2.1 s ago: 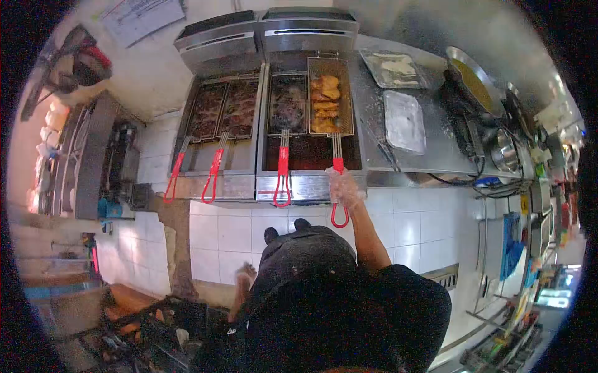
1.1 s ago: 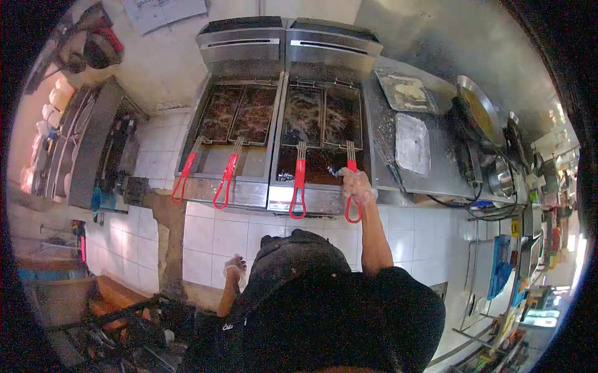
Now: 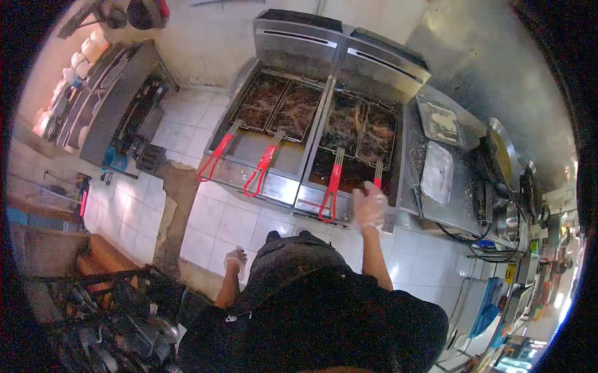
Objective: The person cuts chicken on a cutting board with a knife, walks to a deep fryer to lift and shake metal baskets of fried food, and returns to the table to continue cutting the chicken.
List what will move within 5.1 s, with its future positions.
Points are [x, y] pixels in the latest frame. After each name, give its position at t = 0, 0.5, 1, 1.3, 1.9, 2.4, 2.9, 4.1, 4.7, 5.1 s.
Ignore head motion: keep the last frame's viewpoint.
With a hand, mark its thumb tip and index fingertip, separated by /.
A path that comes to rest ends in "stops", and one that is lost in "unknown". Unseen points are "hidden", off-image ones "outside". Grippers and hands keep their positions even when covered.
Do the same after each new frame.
left hand: [240, 248]/[245, 250] [228, 251]/[231, 255] [218, 263]/[224, 265] [210, 240]/[214, 245] [175, 202]/[179, 204] [185, 200]/[190, 206] [183, 200]/[186, 205] [195, 188]/[197, 191] [190, 193]/[192, 197] [182, 200]/[185, 204]
right hand: [362, 191]/[368, 190] [260, 153]/[260, 158] [273, 165]/[272, 167] [269, 169]/[268, 171] [264, 161]/[260, 163] [269, 163]/[270, 168] [225, 135]/[221, 135] [228, 149]/[226, 149] [223, 149]/[221, 155] [218, 162]/[219, 161]

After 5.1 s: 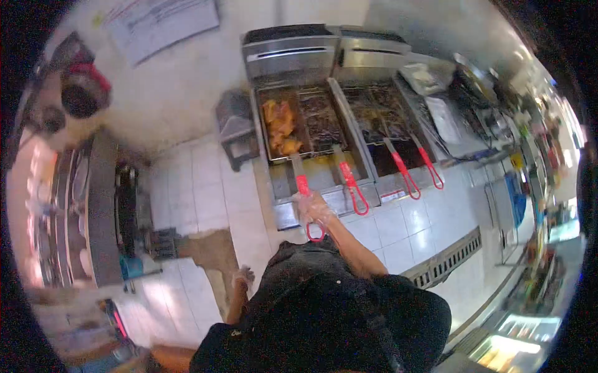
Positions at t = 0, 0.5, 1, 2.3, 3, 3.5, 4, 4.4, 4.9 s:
left hand: [248, 267]/[252, 269] [250, 271]/[256, 273] [252, 263]/[258, 266] [325, 255]/[329, 257] [333, 269]/[336, 272] [329, 262]/[333, 263] [332, 265]/[336, 266] [331, 274]/[336, 275] [331, 267]/[335, 268]
right hand: [297, 207]/[297, 206] [301, 197]/[303, 200] [322, 200]/[323, 199] [432, 164]/[428, 165] [432, 175]/[431, 176] [430, 158]/[431, 164] [400, 163]/[394, 164] [409, 174]/[407, 179] [407, 167]/[408, 174]

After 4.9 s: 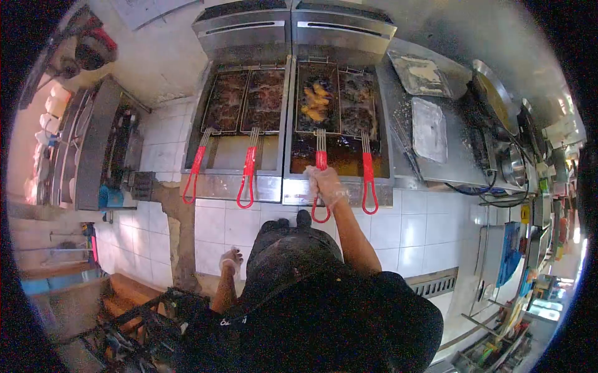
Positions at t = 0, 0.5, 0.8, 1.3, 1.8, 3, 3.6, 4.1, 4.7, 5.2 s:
left hand: [236, 247]/[241, 250] [239, 230]/[243, 232] [287, 226]/[285, 230] [390, 249]/[385, 252] [431, 267]/[429, 265] [513, 306]/[511, 304] [521, 309]/[519, 306] stops
right hand: [313, 170]/[313, 178] [321, 226]/[318, 226] [367, 292]/[362, 292] [394, 338]/[392, 338] [431, 335]/[429, 337] [511, 321]/[510, 321] [510, 321]/[508, 322] [512, 321]/[511, 322] [509, 323]/[508, 324] [513, 318]/[512, 318]

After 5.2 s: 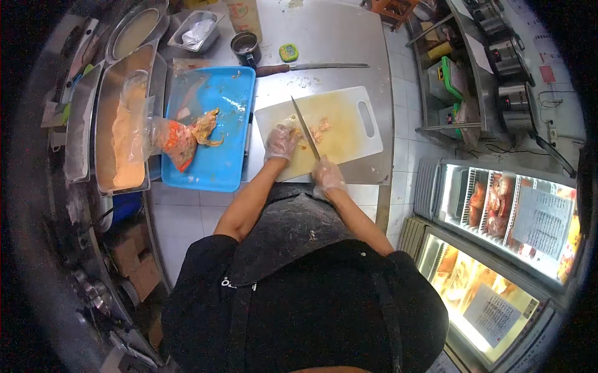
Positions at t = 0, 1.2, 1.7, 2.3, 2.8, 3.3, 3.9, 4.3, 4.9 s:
yellow-handled knife: [307, 133] [329, 130] [314, 131] [308, 126] [316, 144] [300, 129] [296, 125] [305, 152] [300, 157]
left hand: [301, 136]/[295, 129] [303, 124]/[298, 122] [293, 141]/[286, 135] [305, 139]/[299, 136] [302, 135]/[294, 133] [298, 139]/[290, 135] [294, 141]/[288, 138] [291, 143]/[284, 141] [286, 145]/[282, 146]
right hand: [323, 168]/[325, 166] [333, 152]/[337, 153] [326, 155]/[331, 159] [322, 158]/[322, 158] [331, 175]/[333, 171] [313, 154]/[318, 154] [309, 157]/[312, 154] [327, 180]/[331, 178] [322, 182]/[326, 181]

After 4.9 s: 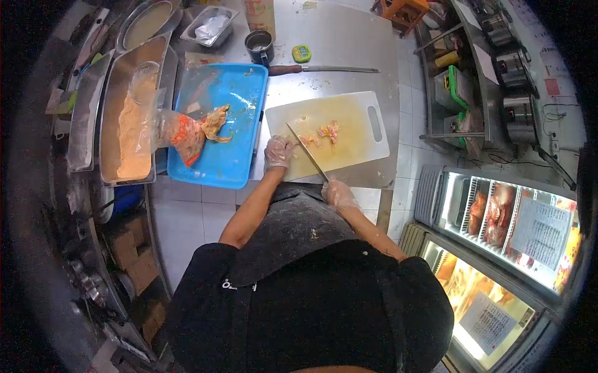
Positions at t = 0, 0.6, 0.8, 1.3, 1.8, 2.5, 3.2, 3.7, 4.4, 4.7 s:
yellow-handled knife: [310, 157] [339, 137] [317, 138] [319, 136] [343, 131] [352, 135] [351, 133] stops
small piece of raw chicken: [305, 140] [321, 133] [314, 132] [305, 135] [302, 118] hidden hidden hidden hidden hidden
large marinated chicken piece: [215, 123] [215, 123] [215, 123] [215, 123] [215, 123] [215, 123] [215, 123] [220, 128] [228, 132] [229, 128]
left hand: [295, 144]/[290, 145] [322, 142]/[312, 134] [320, 136]/[313, 128] [306, 133]/[308, 123] [313, 120]/[305, 117] [217, 119]/[214, 116] [158, 106]/[163, 110] [230, 129]/[224, 130] [235, 129]/[224, 127] [239, 125]/[231, 122]
right hand: [328, 183]/[332, 183] [347, 168]/[349, 168] [330, 166]/[335, 165] [337, 166]/[341, 166] [346, 170]/[353, 158] [352, 166]/[353, 166] [351, 159]/[357, 159] [353, 160]/[354, 159] [352, 160]/[354, 160] [355, 156]/[356, 156]

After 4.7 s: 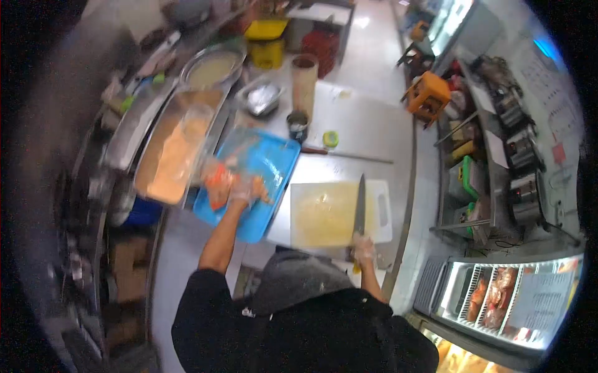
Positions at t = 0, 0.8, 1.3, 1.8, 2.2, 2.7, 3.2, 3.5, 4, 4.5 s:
large marinated chicken piece: [258, 187] [260, 186] [264, 187] [265, 182] [263, 182] [276, 174] [276, 174] [268, 175] stops
left hand: [266, 188]/[261, 183] [262, 193]/[255, 180] [265, 188]/[263, 178] [269, 192]/[269, 187] [259, 177]/[255, 175] [273, 172]/[267, 163] [280, 178]/[276, 173] [273, 180]/[267, 178] [277, 176]/[277, 166] [276, 179]/[272, 173]

